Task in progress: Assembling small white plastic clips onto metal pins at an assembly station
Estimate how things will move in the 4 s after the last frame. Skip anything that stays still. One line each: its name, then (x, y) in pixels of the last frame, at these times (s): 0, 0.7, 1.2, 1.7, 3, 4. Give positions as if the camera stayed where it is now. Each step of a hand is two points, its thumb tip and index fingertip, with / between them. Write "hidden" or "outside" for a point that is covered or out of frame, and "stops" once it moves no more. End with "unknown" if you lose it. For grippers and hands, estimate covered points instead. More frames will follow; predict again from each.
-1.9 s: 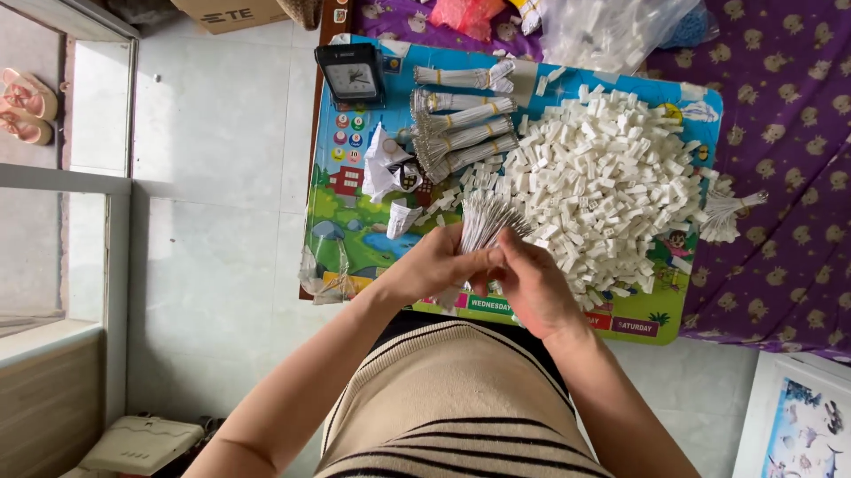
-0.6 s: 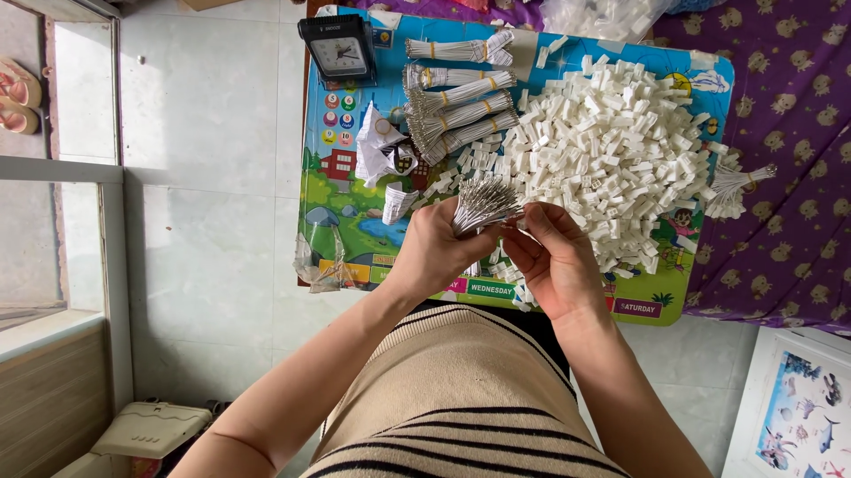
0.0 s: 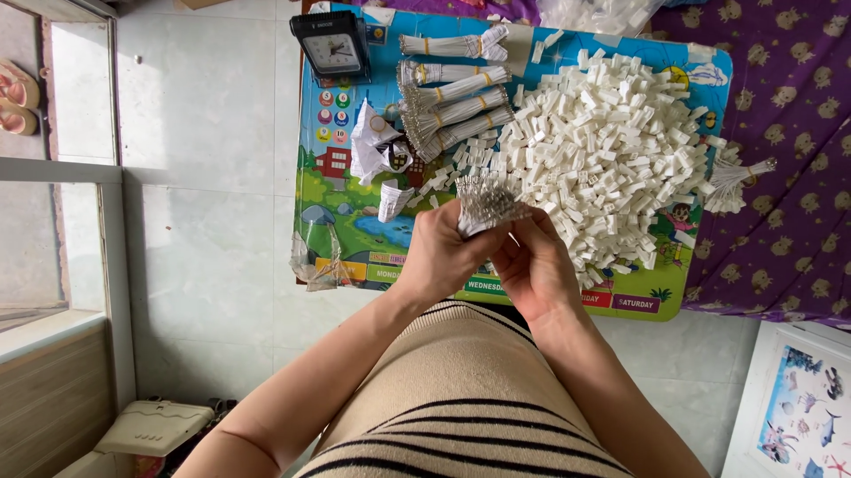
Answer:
bundle of white wires with metal pins: (484, 212) (482, 207) (453, 187) (457, 194) (470, 189) (474, 191)
handful of small white plastic clips: hidden hidden hidden (558, 206) (551, 242) (553, 249)
left hand: (508, 222)/(499, 249) (499, 224)/(494, 243) (471, 200)/(464, 214) (478, 214)/(468, 228) (493, 212)/(475, 232) (479, 210)/(473, 213)
right hand: (520, 211)/(519, 216) (531, 206)/(527, 209) (543, 194)/(551, 186) (527, 203)/(534, 192) (533, 193)/(509, 197) (518, 209)/(508, 212)

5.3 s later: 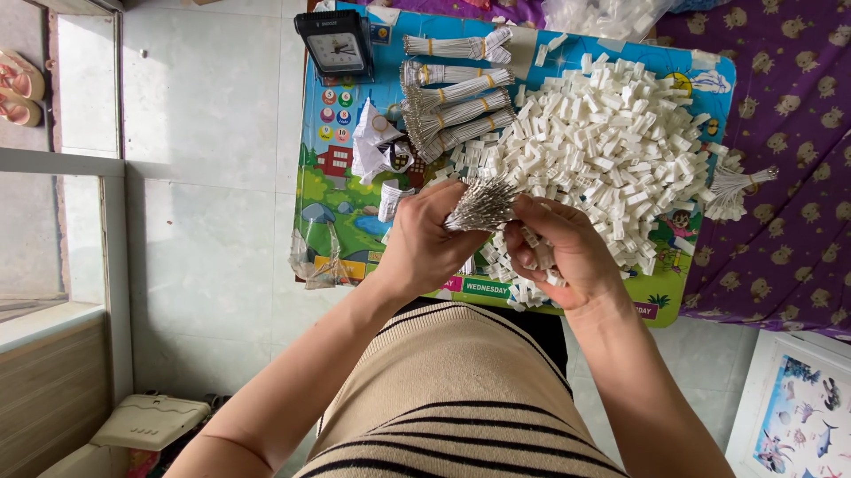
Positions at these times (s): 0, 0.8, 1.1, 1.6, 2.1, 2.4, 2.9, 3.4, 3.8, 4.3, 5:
bundle of white wires with metal pins: (479, 208) (456, 190) (462, 192) (477, 200) (492, 202) (498, 205) (448, 181) (470, 204) (478, 206) (476, 200) (449, 175)
handful of small white plastic clips: (540, 254) (543, 246) (540, 246) (535, 241) (533, 244) (529, 250) (552, 246) (541, 246) (537, 251) (527, 258) (567, 243)
left hand: (485, 226)/(475, 223) (493, 217)/(486, 227) (487, 212)/(470, 236) (495, 224)/(462, 245) (496, 220)/(471, 222) (499, 223)/(475, 223) (480, 205)/(464, 225) (487, 229)/(454, 248) (490, 232)/(455, 251) (499, 221)/(458, 245) (478, 196)/(468, 218)
right hand: (520, 202)/(511, 227) (527, 208)/(506, 192) (535, 209)/(513, 198) (539, 201)/(517, 177) (539, 200)/(526, 189) (528, 205)/(522, 196) (543, 202)/(521, 188) (533, 194)/(515, 185) (536, 195)/(522, 192) (525, 202)/(520, 188) (558, 204)/(551, 187)

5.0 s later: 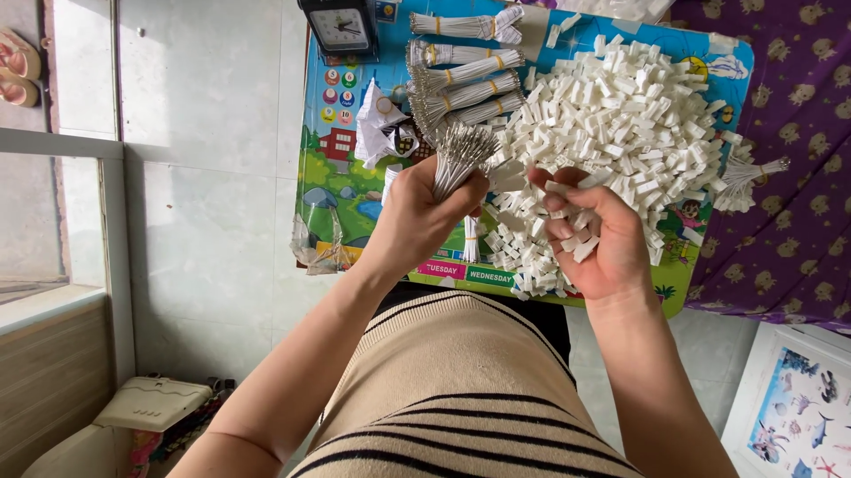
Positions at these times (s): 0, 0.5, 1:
bundle of white wires with metal pins: (457, 158) (477, 176) (474, 179)
handful of small white plastic clips: (577, 231) (565, 243) (565, 246)
left hand: (488, 180)/(476, 203) (509, 200)/(479, 221) (489, 205)/(462, 227)
right hand: (569, 190)/(562, 173) (536, 193)/(524, 185) (541, 196)/(522, 191)

